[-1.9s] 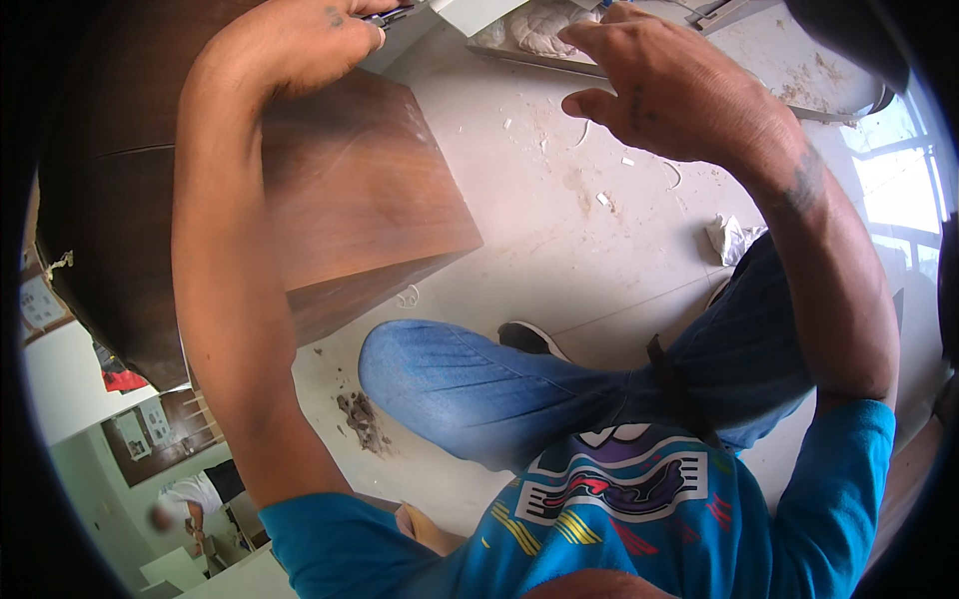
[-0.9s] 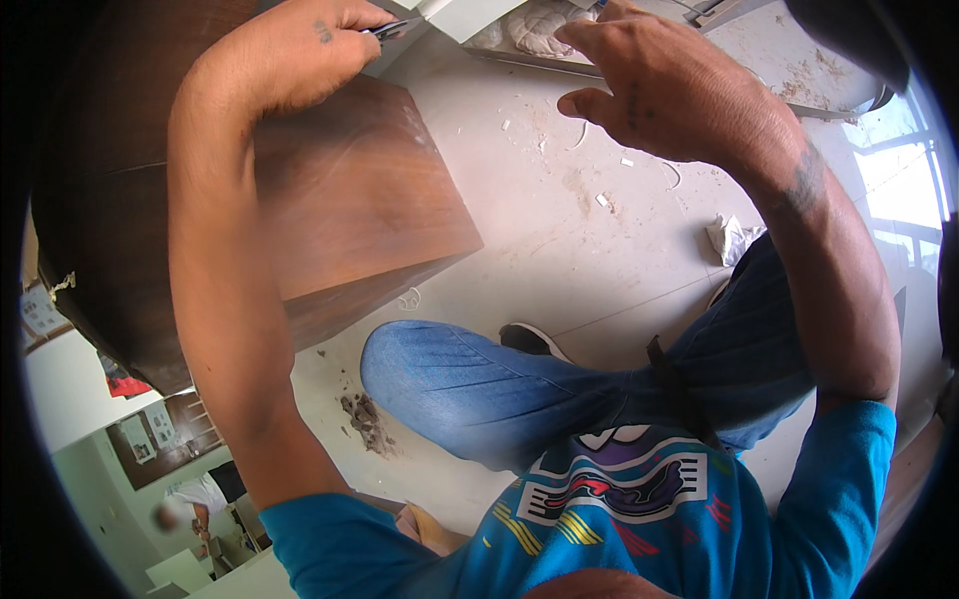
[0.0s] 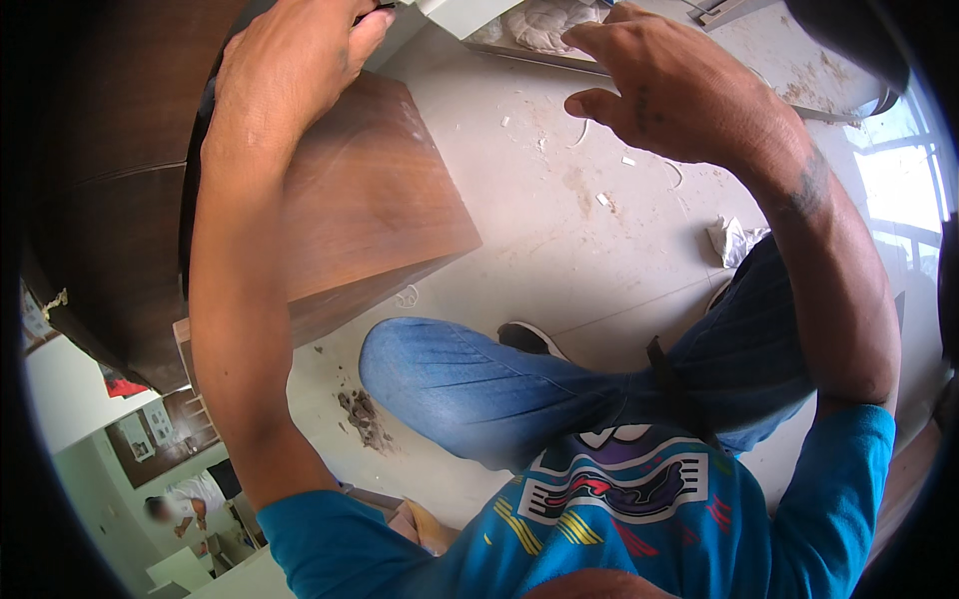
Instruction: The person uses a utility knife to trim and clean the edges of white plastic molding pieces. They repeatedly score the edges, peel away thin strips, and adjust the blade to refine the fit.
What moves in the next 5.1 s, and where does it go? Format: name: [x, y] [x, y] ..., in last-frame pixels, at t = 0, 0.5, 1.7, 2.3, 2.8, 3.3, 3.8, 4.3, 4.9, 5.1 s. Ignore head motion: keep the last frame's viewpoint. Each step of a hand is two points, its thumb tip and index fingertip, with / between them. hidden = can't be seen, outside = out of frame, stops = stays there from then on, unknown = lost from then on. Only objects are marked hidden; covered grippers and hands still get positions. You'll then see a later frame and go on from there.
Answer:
black and gray utility knife: [366, 13] [211, 92] [203, 93] [212, 93] [208, 83] [199, 102] [207, 101] [241, 51] [206, 99] [207, 101]
left hand: [406, 13]/[368, 22] [396, 14]/[355, 21] [393, 14]/[353, 22] [414, 17]/[361, 29] [407, 28]/[365, 34] [381, 18]/[339, 26] [396, 21]/[347, 32] [417, 18]/[368, 22] [383, 24]/[344, 22] [383, 21]/[347, 18]
right hand: [578, 109]/[616, 77] [581, 102]/[622, 84] [585, 98]/[631, 79] [585, 101]/[633, 85] [587, 99]/[631, 72] [586, 100]/[633, 71] [588, 96]/[634, 70] stops

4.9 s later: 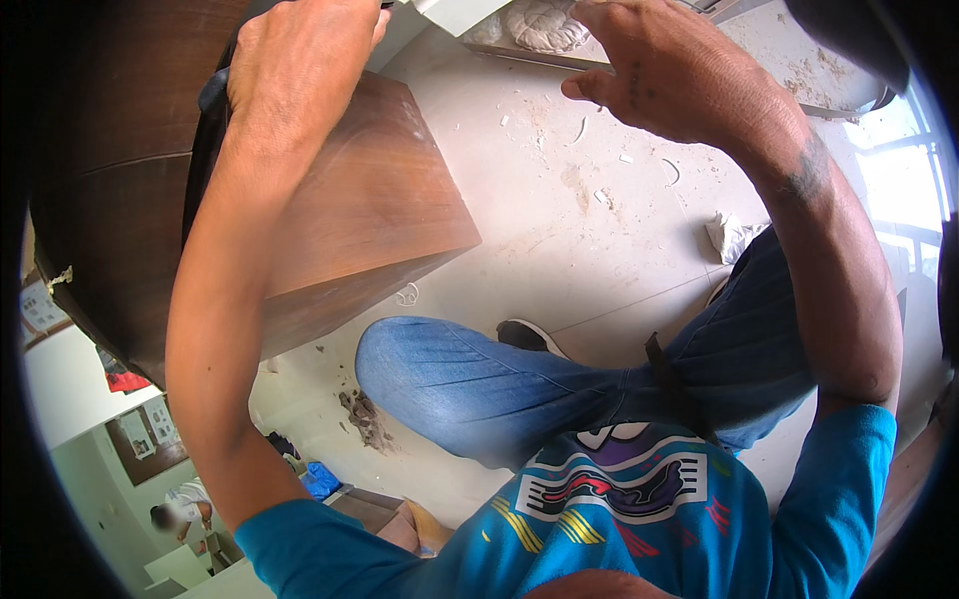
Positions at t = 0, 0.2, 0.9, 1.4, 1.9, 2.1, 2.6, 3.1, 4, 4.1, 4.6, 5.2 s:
black and gray utility knife: [216, 88] [217, 91] [220, 77] [239, 43] [240, 77] hidden hidden hidden hidden hidden hidden [264, 91]
left hand: [385, 19]/[348, 18] [386, 17]/[352, 15] [406, 23]/[370, 24] [395, 14]/[359, 18] [384, 12]/[363, 21] [390, 11]/[366, 19] [383, 17]/[356, 33] [389, 14]/[364, 25] [385, 16]/[363, 27] [385, 12]/[362, 24] [382, 15]/[358, 27] [403, 43]/[379, 50]
right hand: [583, 82]/[625, 54] [587, 82]/[631, 56] [590, 86]/[635, 59] [590, 75]/[604, 27] [593, 81]/[608, 24] [595, 78]/[613, 29] [593, 81]/[606, 21] [594, 80]/[611, 26] [591, 83]/[604, 21] stops

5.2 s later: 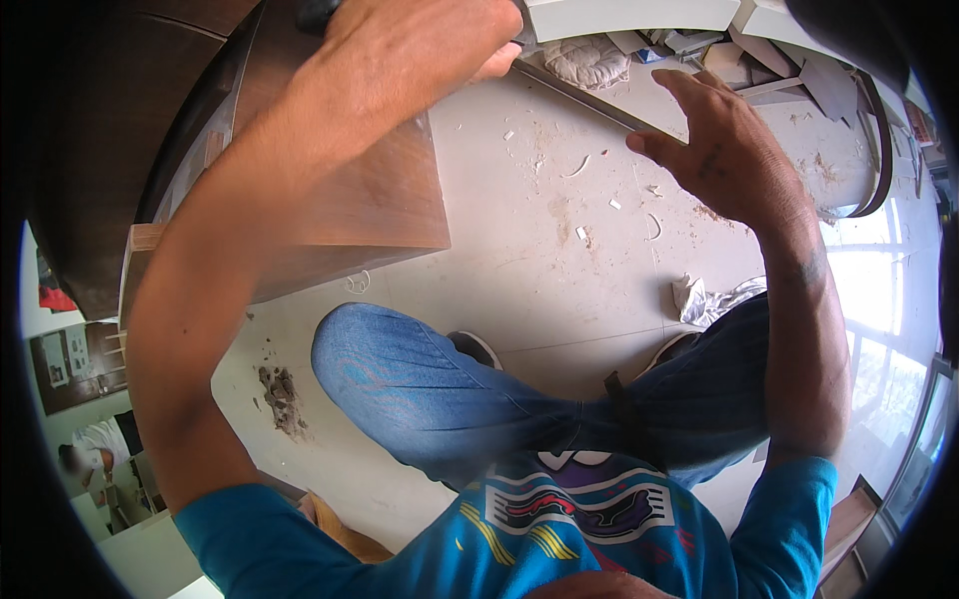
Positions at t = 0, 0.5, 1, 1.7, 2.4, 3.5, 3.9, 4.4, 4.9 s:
black and gray utility knife: [318, 15] hidden hidden hidden hidden hidden hidden [467, 99] [719, 142]
left hand: [482, 27]/[454, 24] outside outside outside outside outside/[447, 5] outside [580, 90]/[543, 86] [664, 97]/[646, 68]
right hand: [637, 135]/[665, 81] [634, 137]/[663, 80] [637, 138]/[667, 87] [638, 136]/[667, 79] [643, 138]/[669, 80] [644, 141]/[672, 87] [640, 143]/[669, 86] [637, 150]/[656, 100] [670, 162]/[660, 140]

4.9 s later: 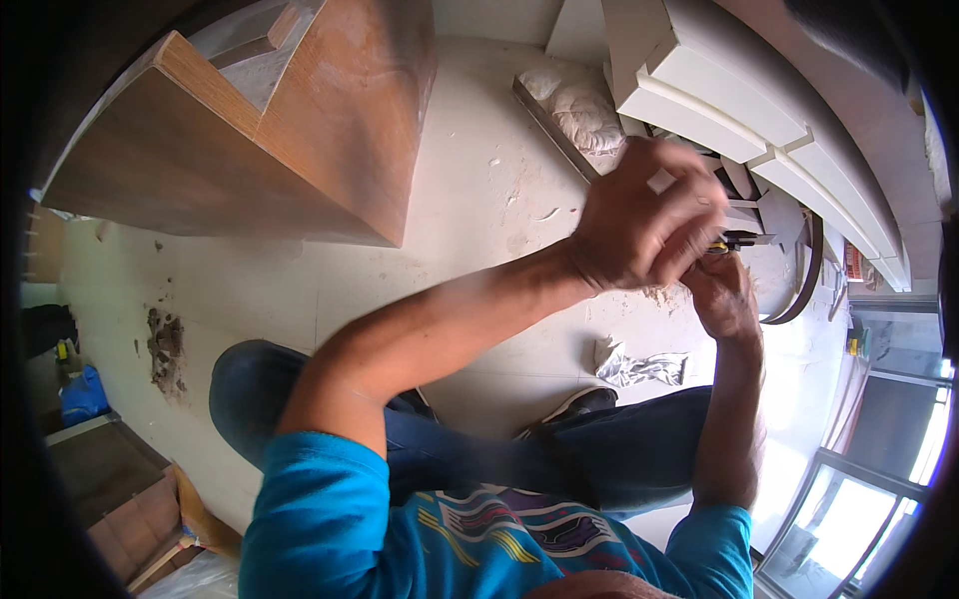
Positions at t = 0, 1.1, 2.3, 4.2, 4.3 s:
black and gray utility knife: [722, 244] [695, 249] [650, 215] [677, 195] [677, 194]
left hand: [711, 204]/[709, 180] [645, 81]/[622, 74] [633, 57]/[625, 52] [675, 110]/[658, 73] [675, 109]/[658, 74]
right hand: [672, 244]/[663, 223] [683, 247]/[687, 263] [640, 206]/[652, 211] [698, 167]/[681, 181] [698, 168]/[680, 181]

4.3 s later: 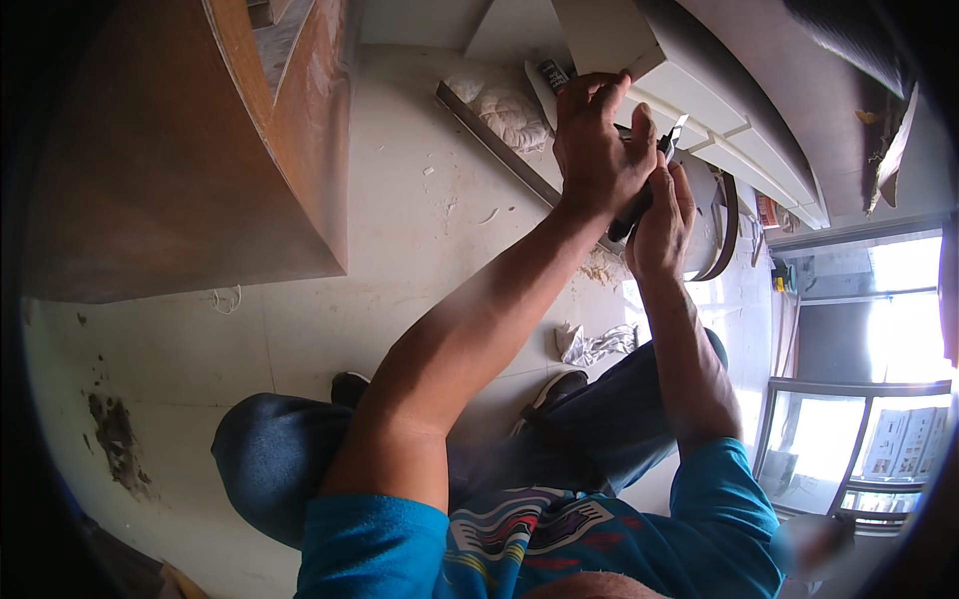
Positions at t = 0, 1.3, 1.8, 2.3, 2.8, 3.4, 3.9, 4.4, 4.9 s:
black and gray utility knife: [644, 183] [530, 101] [535, 81] [544, 74] [546, 79] [544, 57] [548, 53] [545, 62] [539, 59]
left hand: [642, 108]/[627, 77] [581, 49]/[554, 38] [572, 49]/[532, 26] [527, 93]/[516, 76] [513, 106]/[507, 79] [529, 72]/[521, 41] [535, 71]/[542, 31] [530, 80]/[539, 37] [527, 73]/[541, 35]
right hand: [663, 159]/[646, 171] [585, 77]/[570, 62] [602, 70]/[595, 55] [604, 74]/[599, 56] [608, 84]/[603, 66] [602, 65]/[596, 47] [604, 63]/[597, 47] [611, 75]/[608, 60] [598, 63]/[591, 47]

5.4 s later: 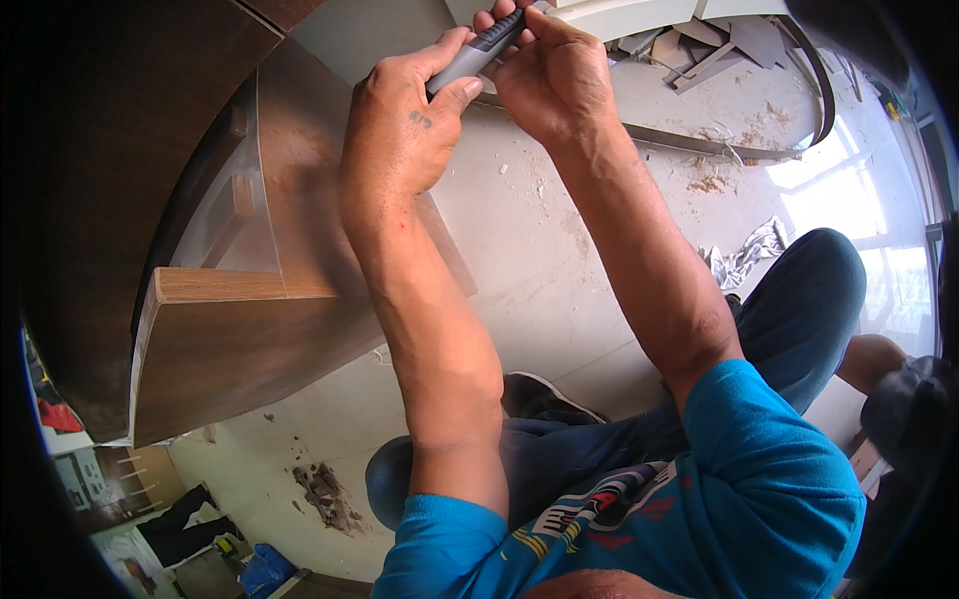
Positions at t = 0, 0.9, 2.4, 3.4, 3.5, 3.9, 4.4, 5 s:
black and gray utility knife: [475, 54] [475, 54] [490, 67] [481, 62] [481, 64] [471, 68] [475, 59] [484, 68]
right hand: [531, 11]/[520, 4] [532, 11]/[512, 5] [550, 17]/[537, 12] [532, 10]/[518, 9] [534, 12]/[519, 9] [528, 17]/[509, 9] [526, 5]/[515, 3] [536, 8]/[523, 11]

